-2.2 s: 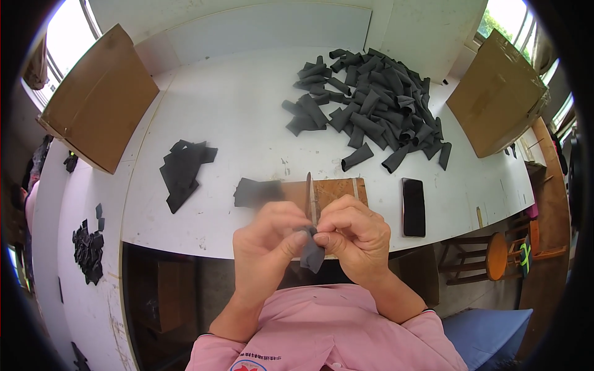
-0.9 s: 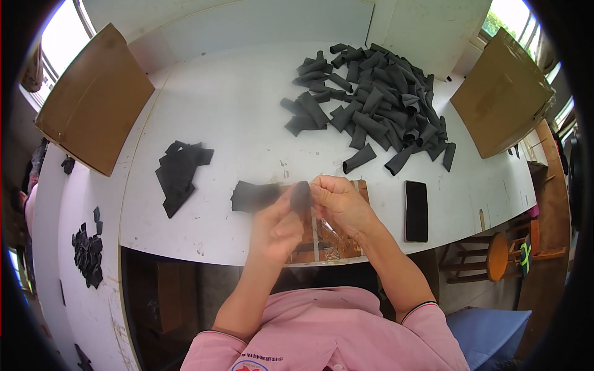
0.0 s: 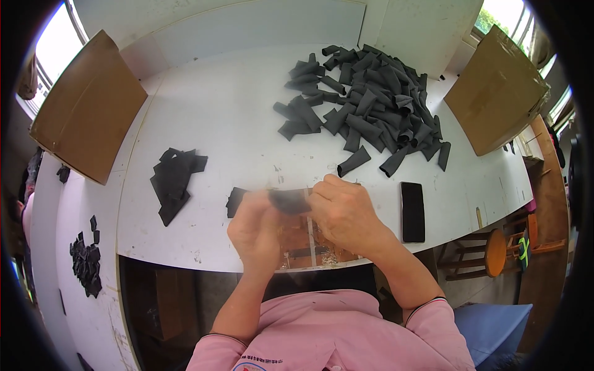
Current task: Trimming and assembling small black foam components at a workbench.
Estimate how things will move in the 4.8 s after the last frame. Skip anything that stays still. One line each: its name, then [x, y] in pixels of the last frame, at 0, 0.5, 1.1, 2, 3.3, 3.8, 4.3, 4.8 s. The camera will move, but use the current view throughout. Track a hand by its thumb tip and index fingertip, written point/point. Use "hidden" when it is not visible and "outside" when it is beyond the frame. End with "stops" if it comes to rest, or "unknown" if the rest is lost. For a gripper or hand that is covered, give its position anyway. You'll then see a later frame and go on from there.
black foam sleeve: [290, 200] [304, 204] [306, 199] [285, 205] [288, 194] [255, 198] [246, 197] [258, 201]
left hand: [277, 207]/[281, 205] [289, 208]/[288, 203] [315, 205]/[317, 198] [255, 193]/[263, 192] [266, 194]/[267, 185] [263, 213]/[264, 209] [263, 205]/[267, 198] [274, 218]/[267, 211]
right hand: [308, 215]/[318, 207] [303, 221]/[313, 218] [302, 222]/[311, 217] [300, 222]/[315, 218] [302, 208]/[312, 208] [315, 226]/[313, 232] [305, 255]/[306, 258] [290, 244]/[302, 232]

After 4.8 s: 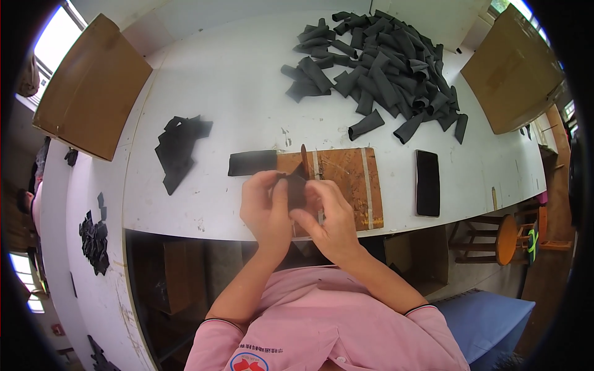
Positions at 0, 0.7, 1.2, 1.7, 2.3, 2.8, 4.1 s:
black foam sleeve: [267, 165] [288, 172] stops
black foam sleeve: [293, 190] [303, 211] [302, 213] [301, 215] [300, 215] [301, 216] hidden
left hand: [280, 180]/[273, 173] outside outside [242, 368]/outside outside outside outside/[357, 368]
right hand: [296, 210]/[310, 197] [312, 197]/[317, 193] stops

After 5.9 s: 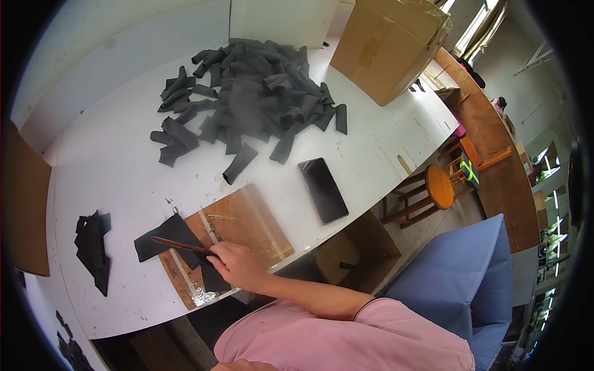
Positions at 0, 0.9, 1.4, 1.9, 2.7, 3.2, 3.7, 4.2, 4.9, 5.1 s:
black foam sleeve: hidden hidden hidden hidden [217, 275] [216, 276] [216, 275] [221, 269] [229, 258] [235, 264]
left hand: outside outside outside outside outside outside outside outside [213, 304]/[208, 304] [212, 297]/[211, 298]

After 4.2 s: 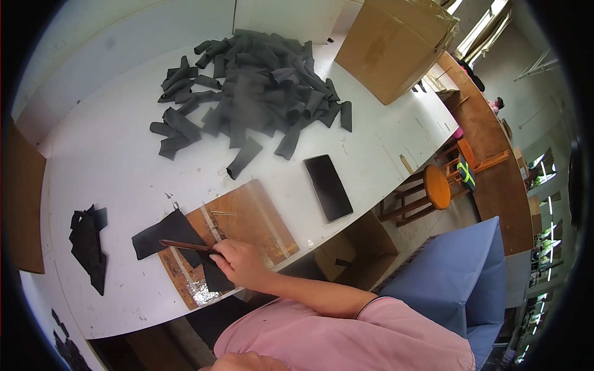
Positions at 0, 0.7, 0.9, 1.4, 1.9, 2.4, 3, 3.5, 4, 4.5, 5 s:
black foam sleeve: [221, 268] [231, 257] [238, 264] [248, 282] [248, 292] [243, 292] [227, 276] [217, 266] [216, 282] [165, 238] [199, 237]
left hand: outside [218, 308]/[213, 309] [216, 301]/[215, 301] [219, 277]/[222, 277] [233, 292]/[234, 286] [236, 286]/[231, 280] [223, 284]/[212, 275] [209, 284]/[200, 273] [213, 281]/[206, 271] [141, 238]/[148, 214] [178, 244]/[175, 228]

